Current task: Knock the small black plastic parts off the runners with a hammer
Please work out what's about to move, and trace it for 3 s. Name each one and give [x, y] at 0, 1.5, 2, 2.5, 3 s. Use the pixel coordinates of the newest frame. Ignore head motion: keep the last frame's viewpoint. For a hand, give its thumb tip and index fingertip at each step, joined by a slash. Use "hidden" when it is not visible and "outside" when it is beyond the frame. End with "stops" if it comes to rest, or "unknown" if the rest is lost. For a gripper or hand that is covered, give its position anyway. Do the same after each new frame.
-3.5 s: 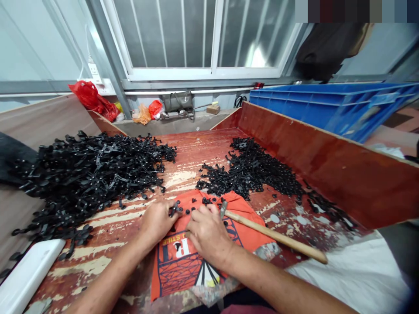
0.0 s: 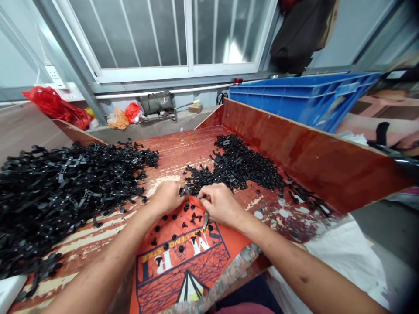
bunch of black plastic runners: [183, 192] [181, 236] [174, 230] [176, 254] [170, 243]
left hand: [185, 195]/[185, 196] [179, 232]/[178, 235] [177, 230]/[177, 234] [173, 255]/[176, 258] [169, 241]/[169, 246]
right hand: [205, 199]/[202, 201] [197, 204]/[196, 205] [195, 221]/[197, 227] [199, 230]/[200, 234] [200, 258]/[199, 263]

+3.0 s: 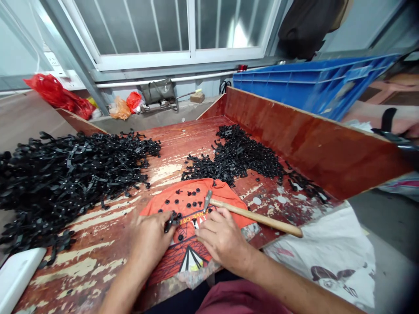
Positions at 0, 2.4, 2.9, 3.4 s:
bunch of black plastic runners: [172, 223] [123, 244] hidden hidden
left hand: [171, 222]/[170, 226] [123, 239]/[130, 227] unknown
right hand: [199, 236]/[198, 240] [186, 190]/[189, 194] [174, 195]/[175, 190] [173, 197]/[171, 201]

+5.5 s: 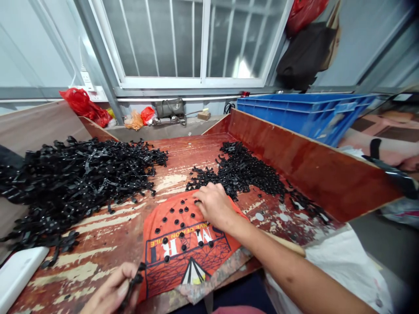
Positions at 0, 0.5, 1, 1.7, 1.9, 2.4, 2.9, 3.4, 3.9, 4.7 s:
wooden-handled hammer: [278, 241] [278, 241] [278, 241] [278, 241] [278, 241] [278, 241] [245, 226] [243, 246] [234, 267] [229, 270]
bunch of black plastic runners: hidden [146, 284] [165, 271] [167, 297] [161, 309] [128, 301] [153, 273] stops
right hand: [195, 207]/[192, 207] [187, 207]/[184, 201] [184, 261]/[178, 256] [184, 300]/[180, 303] [180, 310]/[176, 313] [225, 245]/[219, 226] [243, 224]/[244, 223] [239, 241]/[245, 254] [229, 256]/[219, 256] [227, 263]/[214, 258]

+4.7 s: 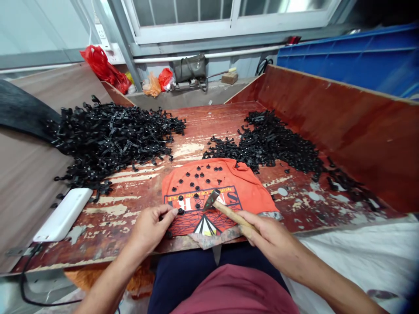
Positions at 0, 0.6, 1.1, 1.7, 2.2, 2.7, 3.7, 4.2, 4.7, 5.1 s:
wooden-handled hammer: [244, 224] [231, 222] [220, 221] [216, 217] [240, 208] [235, 210] [226, 204] [223, 204] [223, 205] [210, 196]
bunch of black plastic runners: [170, 222] [169, 222] [168, 222] [169, 221] [163, 206] [157, 184] [165, 182] stops
left hand: [177, 211]/[177, 220] [177, 211]/[171, 226] [178, 211]/[171, 226] [178, 212]/[175, 226] [167, 206]/[160, 179] [167, 187]/[160, 169] [174, 182]/[167, 175] stops
right hand: [239, 224]/[226, 218] [224, 213]/[213, 215] [219, 221]/[205, 213] [214, 220]/[200, 195] [234, 206]/[223, 185] [231, 210]/[220, 191] [225, 207]/[214, 191] [221, 207]/[208, 191] [222, 206]/[208, 191] [196, 194]/[186, 179]

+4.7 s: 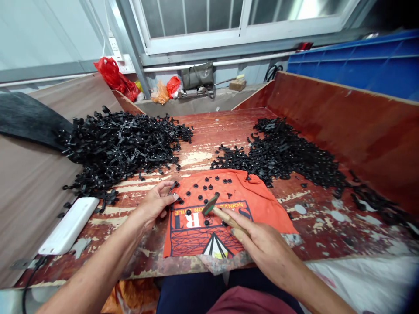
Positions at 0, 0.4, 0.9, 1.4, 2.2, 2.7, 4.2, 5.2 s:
wooden-handled hammer: [238, 228] [224, 217] [221, 205] [226, 212] [240, 206] [244, 212] [231, 207] [236, 208]
bunch of black plastic runners: [173, 194] [173, 194] [173, 195] [174, 195] [170, 192] [181, 188] [176, 194] [170, 202]
left hand: [183, 195]/[176, 186] [182, 196]/[175, 186] [180, 198]/[175, 187] [178, 199]/[173, 183] [179, 188]/[173, 184] [186, 188]/[176, 181] [187, 188]/[176, 185] unknown
right hand: [236, 227]/[220, 208] [207, 211]/[195, 193] [208, 200]/[196, 182] [206, 205]/[195, 191] [227, 196]/[214, 181] [230, 202]/[216, 187] [212, 199]/[202, 184] [222, 199]/[208, 181]

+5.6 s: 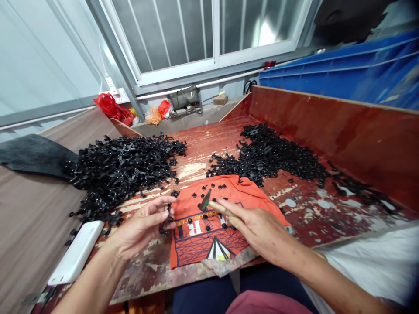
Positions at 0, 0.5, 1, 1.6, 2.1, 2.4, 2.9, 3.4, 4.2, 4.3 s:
wooden-handled hammer: [238, 222] [243, 231] [240, 231] [240, 231] [228, 224] [227, 221] [232, 224] [235, 229] [233, 229] [232, 229]
left hand: [170, 213]/[174, 201] [187, 214]/[179, 210] [186, 216]/[178, 213] [185, 215]/[178, 213] [186, 214]/[178, 213] [187, 216]/[180, 214] [183, 215]/[175, 212] [185, 215]/[177, 213] stops
right hand: [230, 216]/[213, 200] [232, 224]/[216, 208] [228, 225]/[211, 208] [228, 225]/[212, 210] [217, 221]/[201, 204] [216, 217]/[202, 199] [222, 219]/[206, 201] [224, 223]/[208, 207] [214, 224]/[202, 207] [214, 225]/[201, 208]

